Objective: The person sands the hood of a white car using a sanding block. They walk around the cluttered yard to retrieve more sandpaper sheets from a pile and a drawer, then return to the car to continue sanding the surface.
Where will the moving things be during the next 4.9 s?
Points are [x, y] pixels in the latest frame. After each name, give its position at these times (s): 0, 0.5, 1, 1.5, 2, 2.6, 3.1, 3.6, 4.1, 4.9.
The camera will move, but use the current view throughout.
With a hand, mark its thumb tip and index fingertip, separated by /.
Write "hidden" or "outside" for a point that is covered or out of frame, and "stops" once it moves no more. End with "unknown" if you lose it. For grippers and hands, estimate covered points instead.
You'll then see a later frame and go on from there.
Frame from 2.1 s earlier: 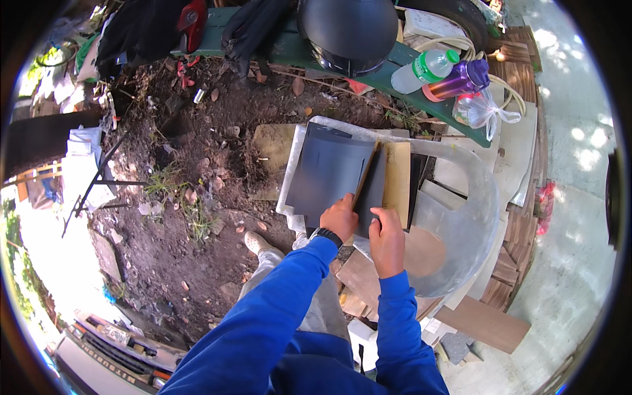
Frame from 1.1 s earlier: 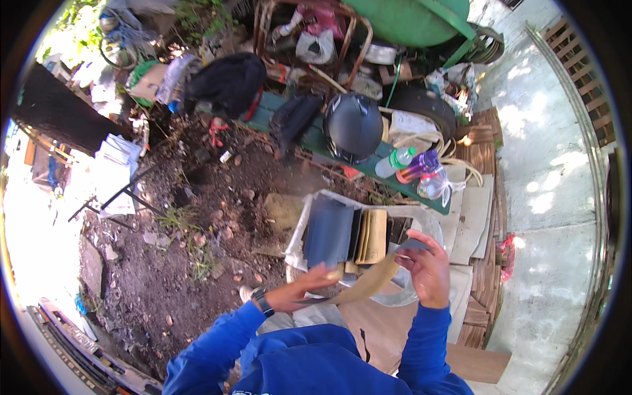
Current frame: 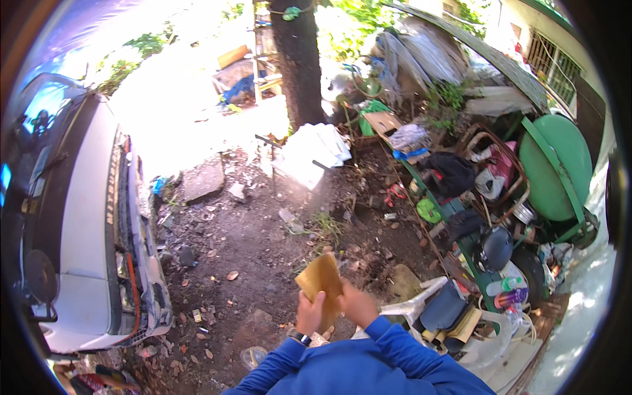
black sandpaper sheet with tan backing: [321, 284] [306, 304] [344, 297] [348, 296] [337, 299] [327, 292] [328, 285] [313, 281] [304, 278] [299, 273]
left hand: [322, 295]/[313, 288] [288, 293]/[291, 285] [304, 274]/[305, 269] [317, 266]/[319, 260] [309, 265]/[309, 262] [289, 258]/[290, 257] [279, 255]/[282, 255] [258, 257]/[262, 257] [248, 263]/[252, 263] [269, 271]/[270, 263]
right hand: [346, 300]/[350, 285] [318, 279]/[317, 263] [354, 261]/[355, 256] [366, 265]/[367, 259] [363, 254]/[357, 263] [350, 261]/[341, 269] [347, 265]/[337, 271] [342, 278]/[333, 283] [346, 282]/[337, 282] [356, 272]/[347, 268]

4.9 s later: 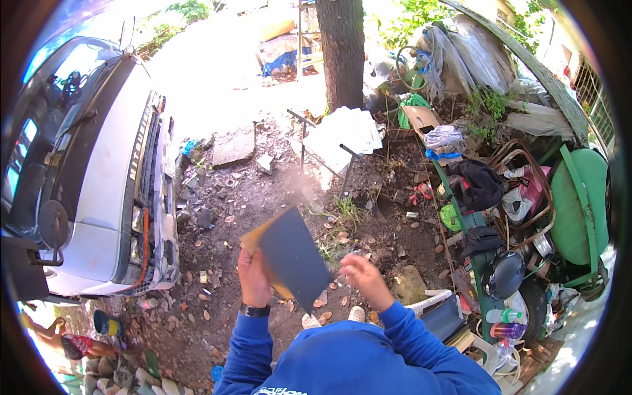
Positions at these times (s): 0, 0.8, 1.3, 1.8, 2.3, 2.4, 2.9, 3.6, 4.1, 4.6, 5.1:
black sandpaper sheet with tan backing: [291, 257] [333, 280] [330, 313] [326, 298] [333, 270] [326, 271] [313, 277] [320, 279] [302, 263] [364, 278] [381, 273]
half sheet of sandpaper: hidden hidden hidden hidden hidden hidden hidden [370, 272] [458, 277] [450, 320] [443, 319]
left hand: [263, 250]/[266, 242] [300, 264]/[300, 249] [327, 285]/[327, 283] [316, 277]/[302, 278] [258, 276]/[268, 247] [286, 285]/[290, 255] [299, 276]/[303, 266] [302, 273]/[313, 266] [281, 259]/[293, 255] [353, 283]/[354, 272] [363, 266]/[367, 262]
right hand: [351, 266]/[344, 261] [330, 254]/[334, 253] [337, 282]/[335, 280] [335, 267]/[348, 266] [343, 236]/[348, 247] [342, 233]/[344, 248] [383, 237]/[359, 247] [390, 259]/[378, 257] [472, 281]/[466, 276] [437, 311]/[441, 316] [398, 271]/[394, 259]

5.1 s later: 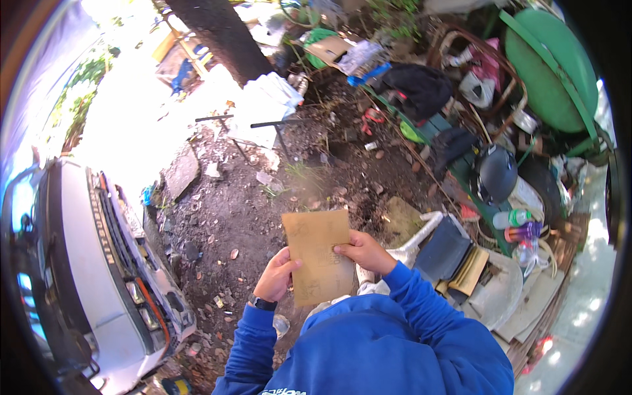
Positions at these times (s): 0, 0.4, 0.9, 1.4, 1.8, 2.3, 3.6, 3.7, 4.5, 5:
black sandpaper sheet with tan backing: [319, 256] [270, 274] [273, 299] [273, 305] [273, 310] [264, 308] [233, 295] [235, 294] [253, 305] [265, 296]
left hand: [294, 258]/[301, 249] [245, 274]/[255, 261] [251, 290]/[255, 280] [248, 291]/[255, 286] [247, 295]/[253, 288] [236, 293]/[240, 287] [200, 293]/[214, 282] [202, 295]/[218, 283] [221, 311]/[233, 288] [246, 302]/[242, 295]
right hand: [336, 247]/[329, 234] [305, 286]/[278, 276] [267, 282]/[271, 273] [266, 289]/[274, 283] [277, 277]/[277, 281] [270, 281]/[277, 291] [267, 297]/[271, 312] [269, 290]/[273, 305] [269, 292]/[261, 290] [259, 271]/[260, 266]

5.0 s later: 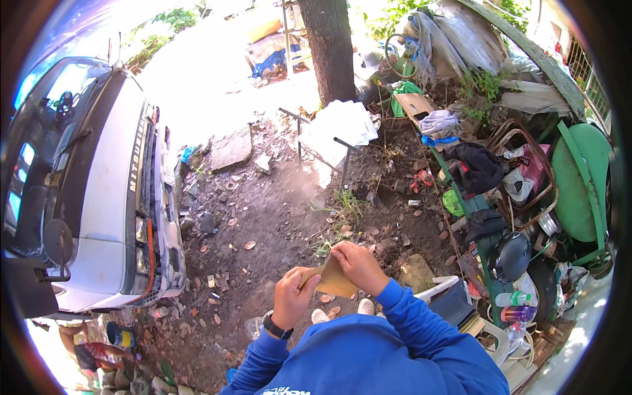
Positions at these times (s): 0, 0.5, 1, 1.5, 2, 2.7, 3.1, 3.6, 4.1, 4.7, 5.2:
black sandpaper sheet with tan backing: [332, 278] [327, 297] [335, 305] [263, 282] [337, 285] [272, 322] [224, 348] [178, 367] [161, 364] [140, 327] [135, 326]
left hand: [315, 277]/[312, 270] [325, 274]/[322, 271] [335, 278]/[331, 278] [249, 259]/[250, 263] [319, 289]/[320, 286] [272, 324]/[273, 325] [219, 349]/[221, 347] [169, 369]/[170, 365] [151, 359]/[153, 357] [132, 320]/[133, 318] [127, 318]/[129, 316]
right hand: [335, 255]/[335, 251] [331, 269]/[335, 269] [343, 275]/[350, 274] [443, 275]/[443, 276] [409, 297]/[411, 295] [291, 321]/[279, 314] [213, 349]/[215, 339] [171, 367]/[175, 361] [148, 351]/[155, 356] [138, 323]/[143, 327] [142, 338]/[145, 336]

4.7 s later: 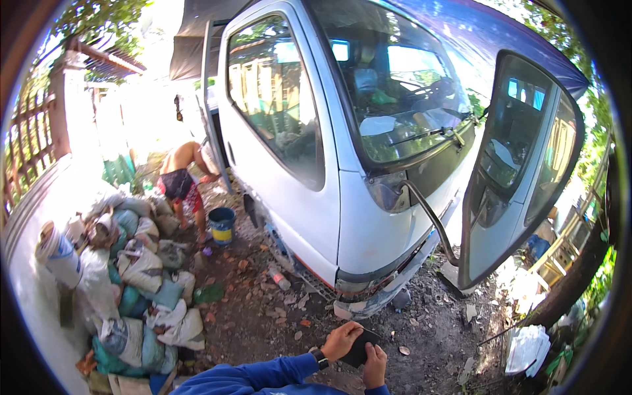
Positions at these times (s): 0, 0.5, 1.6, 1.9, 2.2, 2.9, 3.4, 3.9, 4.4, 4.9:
black sandpaper sheet with tan backing: [360, 347] [350, 336] outside outside outside outside hidden hidden hidden hidden
left hand: [360, 331]/[361, 330] [354, 321]/[355, 320] outside outside outside [342, 390]/[343, 387] outside outside [498, 346]/[502, 346] [508, 308]/[512, 306]
right hand: [367, 345]/[362, 350] [342, 352]/[340, 349] outside outside outside outside outside outside [475, 341]/[471, 340] [494, 305]/[490, 308]

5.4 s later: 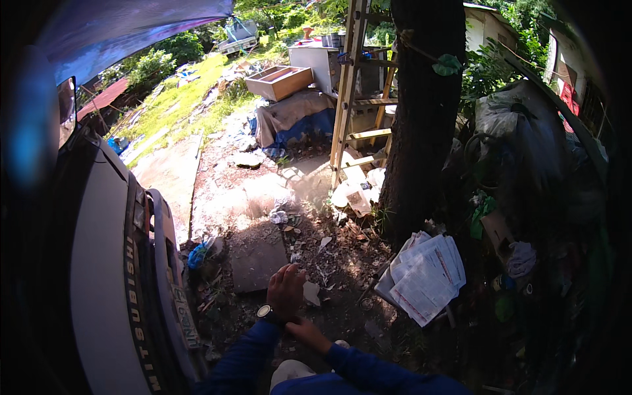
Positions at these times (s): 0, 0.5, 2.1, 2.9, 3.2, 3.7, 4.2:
wristwatch with black strap: hidden hidden [261, 50] [290, 72] [298, 76] [283, 66] [303, 66]
left hand: [299, 281]/[302, 273] [256, 157]/[258, 151] [269, 64]/[272, 65] [253, 97]/[252, 100] [267, 80]/[266, 79] [286, 77]/[287, 77] [289, 71]/[291, 76]
right hand: [285, 324]/[281, 327] [238, 193]/[238, 188] [265, 48]/[258, 51] [288, 74]/[290, 74] [294, 77]/[295, 78] [283, 67]/[282, 68] [301, 66]/[301, 68]

